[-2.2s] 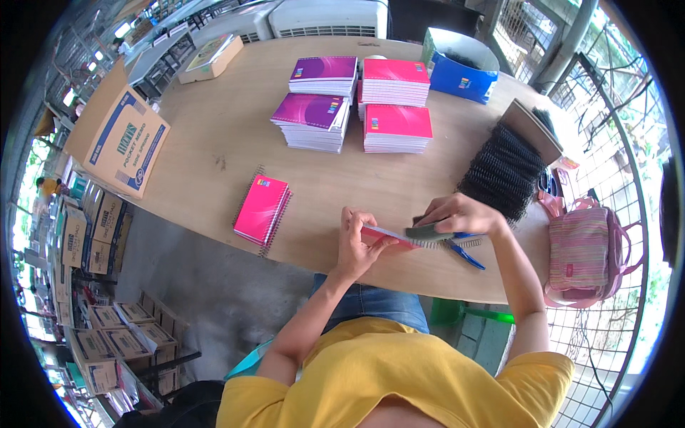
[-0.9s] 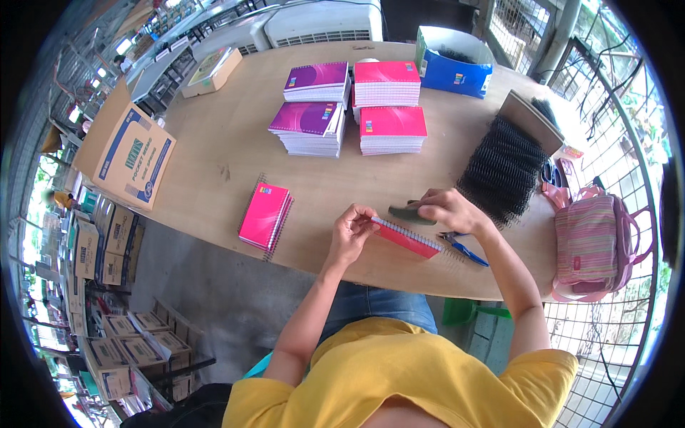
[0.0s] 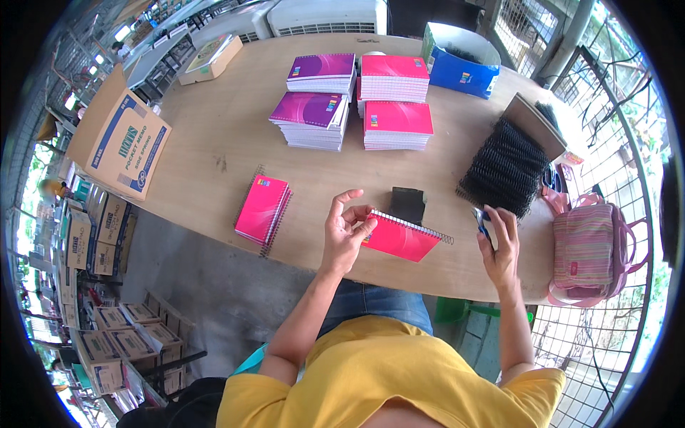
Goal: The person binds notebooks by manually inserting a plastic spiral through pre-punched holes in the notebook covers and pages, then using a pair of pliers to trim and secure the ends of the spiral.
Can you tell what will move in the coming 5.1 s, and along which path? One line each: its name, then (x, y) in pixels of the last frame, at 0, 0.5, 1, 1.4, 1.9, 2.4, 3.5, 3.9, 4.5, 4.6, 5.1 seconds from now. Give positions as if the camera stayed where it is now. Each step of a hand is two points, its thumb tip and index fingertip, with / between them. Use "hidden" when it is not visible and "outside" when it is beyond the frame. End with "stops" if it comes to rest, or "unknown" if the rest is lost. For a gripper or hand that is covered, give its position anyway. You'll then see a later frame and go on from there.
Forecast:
dark green rubber pad: (407, 203) (407, 203) (407, 203) (407, 203) (407, 203) (336, 195) stops
blue-handled pliers: (483, 225) (432, 202) (444, 226) (468, 246) (476, 252) stops
pink notebook: (401, 236) (402, 245) (377, 226) (260, 204) stops
pink notebook: (398, 117) (398, 117) (398, 117) (398, 117) (398, 117) (420, 139) (411, 223) (412, 222) (415, 223) stops
black spiral coil: (411, 226) (413, 233) (376, 203) (280, 216) stops
black spiral coil: hidden hidden hidden hidden hidden hidden (463, 208) (457, 226) (452, 226) (447, 225) (449, 230)
left hand: (376, 220)/(361, 191) (381, 225)/(363, 192) (343, 217)/(336, 197) (236, 216)/(227, 206) (379, 230)/(378, 209) (357, 206)/(329, 168) (411, 224)/(405, 214) (411, 222)/(406, 211) (413, 222)/(406, 212) (412, 221)/(406, 212) (415, 228)/(410, 218)
right hand: (475, 241)/(484, 213) (427, 220)/(413, 208) (443, 223)/(440, 203) (469, 246)/(474, 230) (445, 148)/(451, 149) (444, 150)/(451, 151) (472, 217)/(470, 208) (456, 226)/(452, 218) (445, 228)/(445, 219) (442, 230)/(443, 220) (433, 227)/(432, 205)

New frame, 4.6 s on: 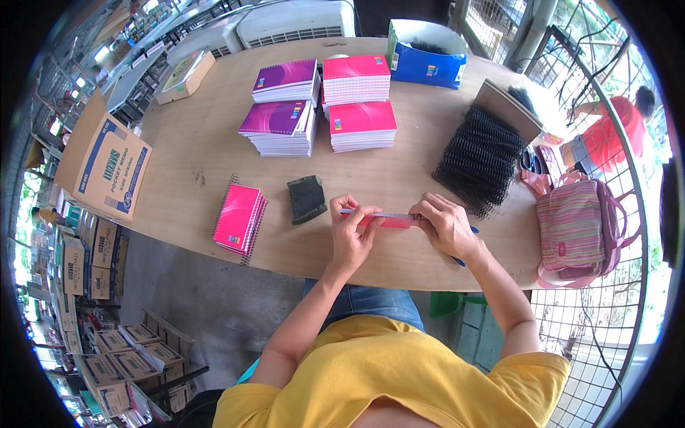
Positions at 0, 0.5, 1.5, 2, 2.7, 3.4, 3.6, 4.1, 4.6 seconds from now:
dark green rubber pad: (306, 199) (306, 199) (405, 219) (404, 219) (383, 214) (380, 196) stops
blue-handled pliers: (457, 255) (457, 255) (457, 255) (457, 255) (457, 255) (440, 234) (451, 219) (387, 197) (405, 217)
pink notebook: (385, 220) (385, 225) (372, 234) (379, 235) (388, 240) (374, 238) (372, 240) (374, 251) (358, 253)
black spiral coil: (420, 218) (422, 223) (415, 241) (414, 241) (400, 238) (384, 224) (384, 227) (387, 236) (373, 241)
left hand: (384, 219)/(377, 210) (389, 225)/(382, 215) (383, 238)/(355, 221) (393, 237)/(363, 214) (361, 225)/(350, 210) (350, 225)/(332, 190) (350, 224)/(331, 190) (355, 230)/(338, 196) (344, 231)/(335, 207)
right hand: (416, 225)/(415, 214) (406, 222)/(401, 201) (412, 224)/(401, 220) (399, 224)/(393, 218) (387, 214)/(384, 210) (439, 240)/(448, 215) (443, 232)/(452, 206) (393, 217)/(378, 206) (405, 219)/(400, 192)

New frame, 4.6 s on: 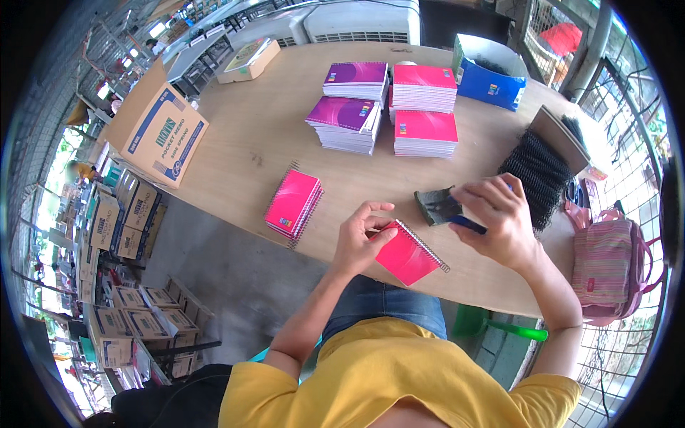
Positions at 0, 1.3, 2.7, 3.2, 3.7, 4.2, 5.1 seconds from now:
blue-handled pliers: (464, 221) (427, 224) (478, 250) stops
pink notebook: (407, 254) (413, 257) (291, 199) (292, 199) (288, 203) (299, 201) (291, 202)
black spiral coil: (422, 245) (430, 249) (305, 212) (307, 214) (305, 215) (317, 212) (305, 212)
left hand: (396, 231)/(391, 206) (400, 230)/(393, 205) (263, 174)/(272, 175) (230, 221)/(243, 221) (248, 220)/(277, 219) (288, 203)/(282, 182) (440, 228)/(441, 205)
right hand: (458, 227)/(458, 200) (442, 234)/(440, 219) (311, 202)/(315, 207) (302, 176)/(326, 164) (279, 165)/(309, 176) (303, 204)/(318, 189) (448, 132)/(459, 135)

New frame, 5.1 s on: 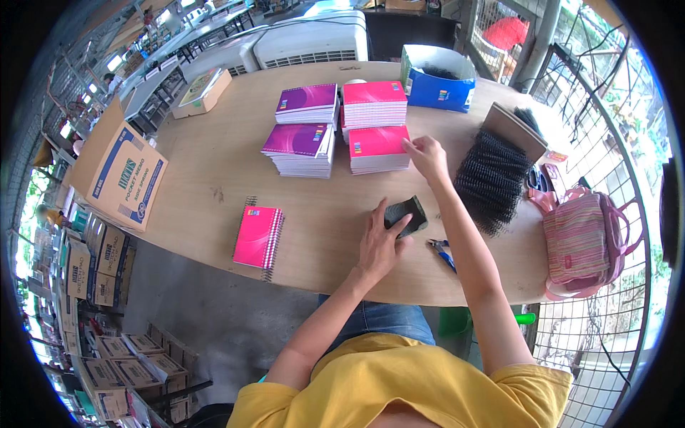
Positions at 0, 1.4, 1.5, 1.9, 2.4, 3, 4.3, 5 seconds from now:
dark green rubber pad: (406, 216) (327, 202) (327, 202) (327, 202) (327, 202) (327, 202) (448, 233) (427, 244)
pink notebook: (379, 140) (397, 245) (398, 245) (396, 244) (398, 245) (394, 247) (390, 252) (393, 255)
black spiral coil: hidden (446, 239) (446, 240) (441, 241) (434, 241) hidden (432, 252) (434, 264)
left hand: (406, 239)/(405, 217) (396, 244)/(390, 235) (397, 243)/(391, 235) (396, 243)/(388, 235) (394, 245)/(390, 236) (399, 250)/(393, 239) (401, 253)/(370, 236) (405, 257)/(375, 238)
right hand: (403, 145)/(415, 146) (442, 241)/(440, 231) (441, 243)/(439, 234) (440, 244)/(436, 237) (432, 247)/(429, 236) (377, 233)/(389, 204) (463, 235)/(432, 231) (430, 246)/(417, 239)

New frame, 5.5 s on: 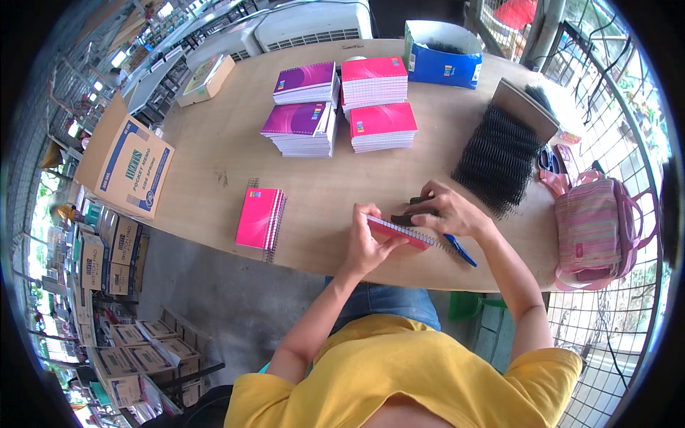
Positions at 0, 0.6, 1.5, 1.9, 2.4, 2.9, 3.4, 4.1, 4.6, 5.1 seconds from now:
dark green rubber pad: (413, 215) (409, 210) (381, 210) (381, 210) (381, 210) (381, 210) (387, 210) (333, 195) stops
blue-handled pliers: (457, 245) (457, 245) (407, 217) (373, 223) (448, 214) (444, 238) (462, 234) stops
pink notebook: (398, 233) (404, 236) (394, 243) (391, 249) (255, 209) (263, 217) stops
pink notebook: (383, 119) (383, 119) (383, 119) (383, 119) (383, 119) (383, 119) (383, 119) (407, 217) (405, 223) (406, 223)
black spiral coil: (424, 238) (410, 229) (406, 230) (405, 235) (275, 225) (278, 227) (272, 226) stops
black spiral coil: hidden hidden hidden hidden hidden hidden hidden hidden (485, 191) (454, 217)
left hand: (403, 233)/(377, 213) (375, 222)/(366, 208) (371, 225)/(353, 188) (370, 227)/(352, 190) (238, 226)/(228, 212) (245, 236)/(235, 226) (388, 234)/(387, 202) (396, 218)/(391, 196) (405, 219)/(399, 208) (404, 223)/(397, 214)
right hand: (421, 217)/(414, 209) (412, 211)/(403, 208) (420, 220)/(406, 196) (413, 220)/(398, 204) (468, 217)/(468, 195) (463, 245)/(467, 223) (420, 138)/(428, 136) (431, 225)/(437, 221) (484, 188)/(484, 181) (459, 222)/(452, 213)

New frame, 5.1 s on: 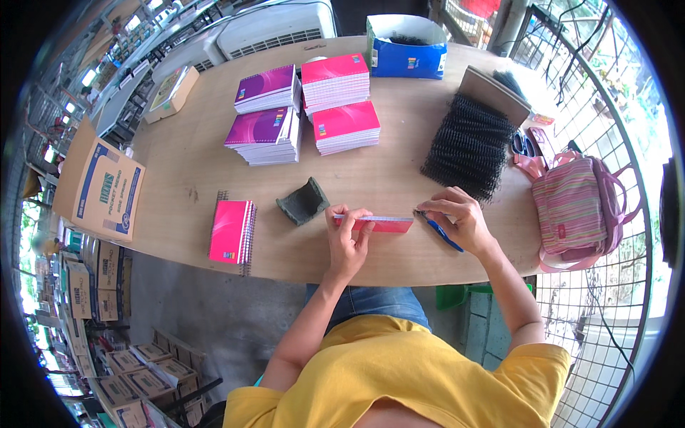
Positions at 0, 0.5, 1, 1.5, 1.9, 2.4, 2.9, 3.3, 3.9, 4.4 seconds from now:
dark green rubber pad: (303, 201) (303, 201) (303, 201) (303, 201) (290, 208) (420, 214) (401, 209) (390, 213) (383, 201) (385, 200)
pink notebook: (378, 223) (377, 223) (378, 223) (377, 223) (364, 226) (371, 228) (377, 229) (378, 230) (378, 223) (368, 227)
black spiral coil: (427, 211) (424, 214) (418, 218) (410, 220) (417, 224) (425, 230) (419, 236) (405, 231) (383, 217) (378, 213)
left hand: (376, 222)/(368, 214) (375, 222)/(367, 215) (375, 221)/(366, 215) (375, 222)/(367, 214) (377, 224)/(368, 210) (386, 231)/(358, 214) (388, 232)/(356, 215) (388, 232)/(358, 212) (347, 219)/(340, 211) (342, 215)/(325, 184)
right hand: (433, 216)/(424, 207) (426, 222)/(422, 219) (418, 226)/(414, 213) (409, 226)/(409, 215) (285, 221)/(307, 189) (433, 206)/(414, 205) (415, 212)/(399, 211) (404, 208)/(395, 211) (389, 197)/(379, 203) (445, 233)/(452, 205)

